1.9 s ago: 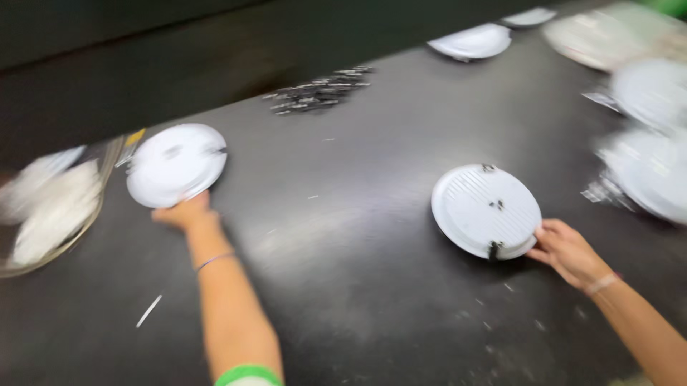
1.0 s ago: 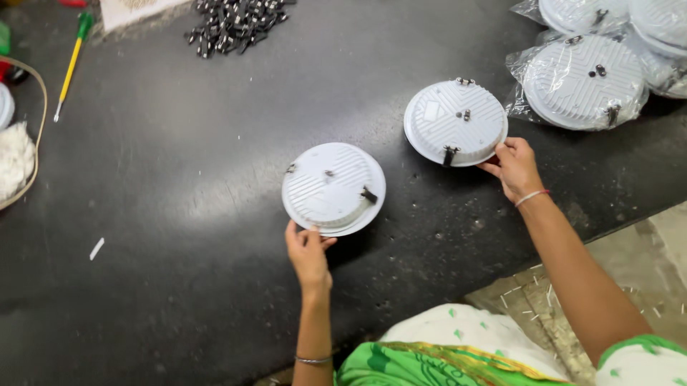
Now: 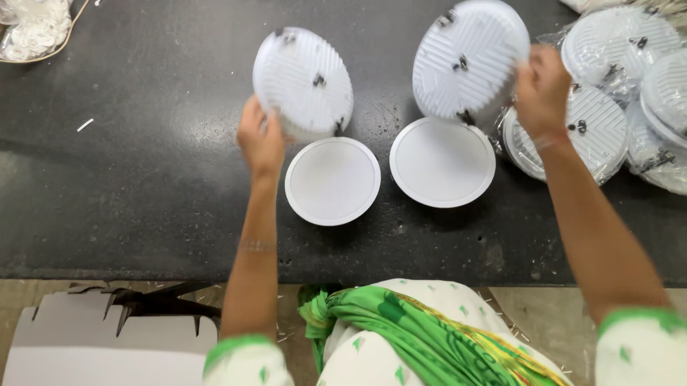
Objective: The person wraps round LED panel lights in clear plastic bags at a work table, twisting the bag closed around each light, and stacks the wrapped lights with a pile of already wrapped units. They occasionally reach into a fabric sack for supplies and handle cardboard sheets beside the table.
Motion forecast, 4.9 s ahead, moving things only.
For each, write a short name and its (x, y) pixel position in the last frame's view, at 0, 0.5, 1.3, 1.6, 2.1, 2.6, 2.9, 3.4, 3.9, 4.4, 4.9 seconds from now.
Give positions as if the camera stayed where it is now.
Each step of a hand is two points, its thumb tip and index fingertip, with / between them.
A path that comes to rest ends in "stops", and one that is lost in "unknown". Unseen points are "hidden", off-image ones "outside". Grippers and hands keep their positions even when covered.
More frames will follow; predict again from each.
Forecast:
round white LED panel light: (304, 84) (333, 64) (325, 67) stops
round white LED panel light: (471, 60) (435, 50) (419, 54) stops
round white LED panel light: (333, 180) (333, 180) (316, 177) (312, 168) (328, 166) stops
round white LED panel light: (442, 162) (442, 162) (424, 157) (435, 162) stops
clear plastic bag: hidden hidden hidden hidden hidden hidden hidden hidden outside (383, 193) (245, 175)
white fabric sack: hidden hidden (643, 333) (643, 333) (603, 318) (576, 338) outside (632, 342) (580, 318) (580, 318) hidden
left hand: (275, 114)/(267, 95) (343, 103)/(348, 96) (265, 171)/(264, 164) (293, 163)/(285, 142) (626, 317)/(641, 306) (586, 313)/(617, 295) (647, 360)/outside (665, 325)/outside outside (370, 213)/(352, 182) (199, 211)/(185, 199)
right hand: (519, 62)/(521, 56) (430, 90)/(426, 80) (461, 184)/(465, 180) (536, 240)/(538, 230) (583, 373)/outside outside (601, 345)/(599, 332) (610, 298)/(617, 287) outside (457, 197)/(469, 181) (293, 140)/(294, 145)

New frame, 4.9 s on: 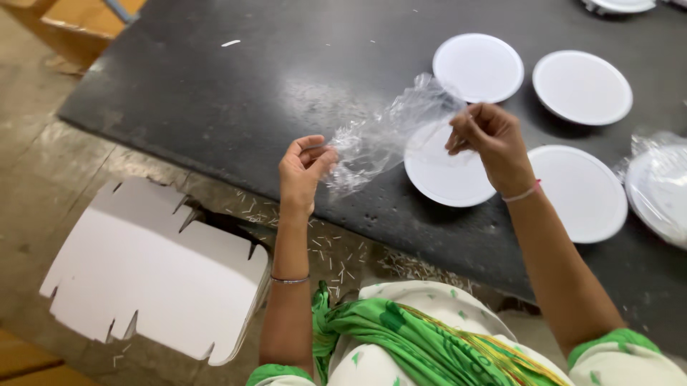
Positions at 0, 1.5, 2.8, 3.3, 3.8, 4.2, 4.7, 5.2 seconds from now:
round white LED panel light: (453, 161) (453, 161) (453, 161) (448, 162) (465, 171) (441, 175) (407, 180) (416, 159)
clear plastic bag: (392, 137) (313, 151) (317, 152) (310, 150) (341, 153) (348, 157) (355, 137) (404, 115)
left hand: (332, 154)/(322, 141) (222, 128)/(211, 137) (323, 132)/(301, 110) (345, 148)/(351, 123) (387, 147)/(399, 132) (408, 172)/(426, 144) (424, 167)/(436, 150) (421, 173)/(434, 132)
right hand: (461, 120)/(453, 126) (343, 178)/(348, 141) (362, 190)/(373, 158) (437, 198)/(434, 173) (524, 181)/(507, 175) (462, 209)/(458, 187) (438, 205)/(431, 192) (426, 191)/(423, 175)

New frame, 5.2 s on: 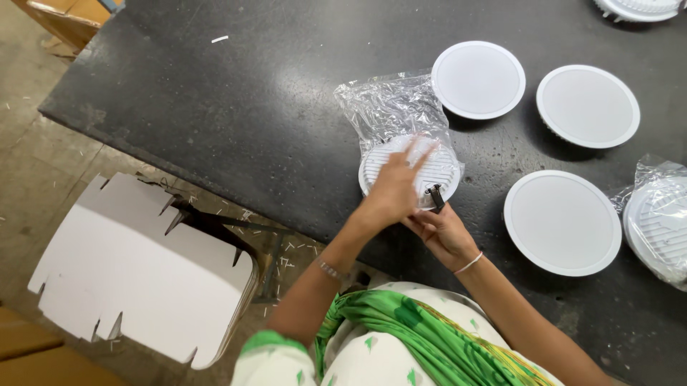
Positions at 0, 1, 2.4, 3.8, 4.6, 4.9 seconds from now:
round white LED panel light: (409, 175) (375, 141) (417, 238) (432, 247) stops
clear plastic bag: (397, 127) (371, 148) (422, 224) (436, 235) stops
left hand: (414, 191)/(428, 147) (352, 214)/(344, 180) (403, 183)/(397, 171) (444, 193)/(432, 176) (430, 203)/(433, 200) (413, 206)/(433, 204)
right hand: (417, 210)/(416, 192) (381, 178)/(376, 172) (439, 200)/(419, 194) (429, 200)/(424, 203) (432, 190)/(427, 203) (435, 194)/(433, 211)

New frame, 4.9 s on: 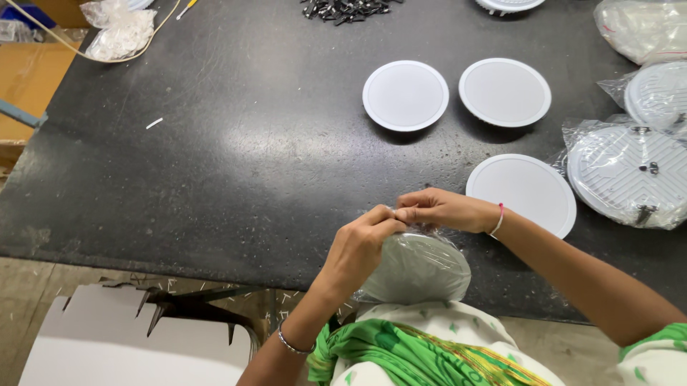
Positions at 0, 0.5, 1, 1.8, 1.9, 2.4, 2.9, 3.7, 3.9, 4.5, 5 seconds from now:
round white LED panel light: (414, 268) (430, 279) (668, 211) (657, 140) stops
clear plastic bag: (414, 261) (430, 272) (668, 211) (657, 140) stops
clear plastic bag: hidden hidden hidden hidden hidden hidden hidden outside outside (423, 193) (387, 213)
white fabric sack: hidden (649, 374) (649, 374) (649, 374) (649, 374) outside outside (664, 373) stops
left hand: (384, 233)/(401, 226) (415, 236)/(418, 229) (467, 257)/(469, 251) outside outside/(646, 371) (626, 364)/(654, 349) outside outside outside (354, 187)/(353, 199) (328, 182)/(329, 188)
right hand: (401, 214)/(405, 229) (431, 257)/(438, 244) outside outside/(669, 380) outside outside outside outside outside (524, 184)/(542, 173) (439, 206)/(400, 198)

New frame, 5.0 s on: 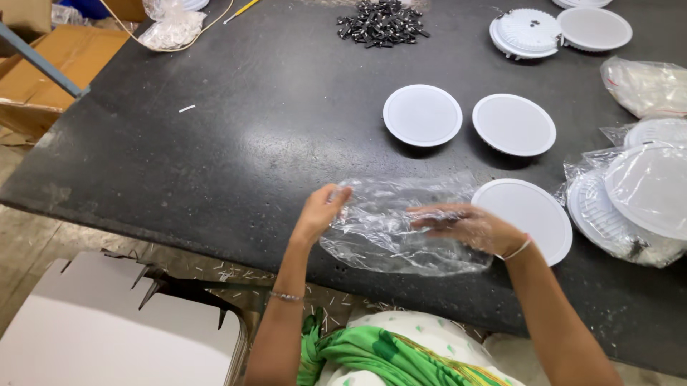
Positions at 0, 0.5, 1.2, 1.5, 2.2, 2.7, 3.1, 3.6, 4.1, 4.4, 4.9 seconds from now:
round white LED panel light: (523, 222) (523, 222) (523, 222) (523, 222) (523, 222) (523, 222) (523, 222) (534, 195) (533, 210) (487, 247) (473, 262)
clear plastic bag: (403, 225) (401, 225) (386, 217) (378, 219) (364, 217) (341, 207) (354, 202) (343, 198) (348, 194) (345, 188) (332, 186)
left hand: (350, 191)/(348, 198) (353, 206)/(353, 200) (325, 194)/(317, 193) (324, 193)/(324, 196) (335, 223)/(325, 220) (279, 201)/(280, 197) (411, 248)/(381, 191) (390, 240)/(385, 201) (380, 224)/(379, 213) (370, 237)/(376, 219) (346, 241)/(358, 210)
right hand: (454, 222)/(418, 211) (376, 219)/(371, 188) (362, 194)/(363, 164) (352, 205)/(341, 185) (326, 210)/(316, 184) (393, 224)/(390, 197) (456, 245)/(460, 225) (560, 209)/(559, 195) (605, 238)/(582, 218) (551, 282)/(529, 254) (524, 300)/(501, 273)

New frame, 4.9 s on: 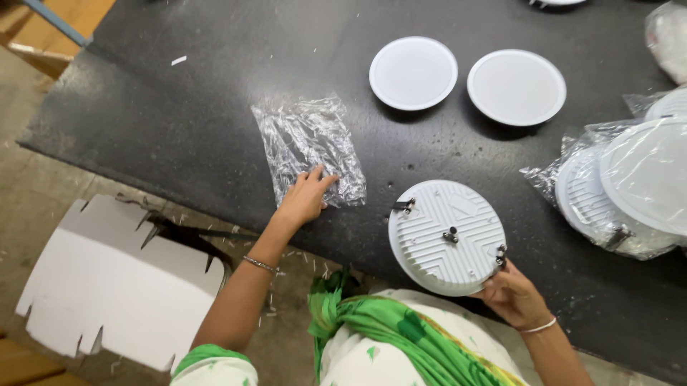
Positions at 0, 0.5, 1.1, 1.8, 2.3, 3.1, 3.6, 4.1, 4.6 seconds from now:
round white LED panel light: (448, 237) (462, 235) (458, 220) (441, 218) (430, 219) (413, 206) (380, 181) (370, 173) (406, 235)
clear plastic bag: (309, 150) (350, 159) (349, 182) (343, 193) (348, 176) (358, 172) (374, 182) (374, 177) (412, 216)
left hand: (322, 206)/(335, 176) (379, 172)/(378, 160) (399, 196)/(437, 162) (401, 209)/(431, 164) (406, 214)/(430, 180) (411, 212)/(446, 180) (404, 242)/(450, 209) (369, 196)/(391, 179) (379, 196)/(380, 192)
right hand: (488, 279)/(473, 250) (505, 282)/(491, 252) (483, 267)/(476, 239) (469, 258)/(462, 231) (449, 262)/(443, 237) (436, 247)/(430, 223) (423, 206)/(409, 203) (413, 217)/(407, 187) (457, 189)/(441, 185)

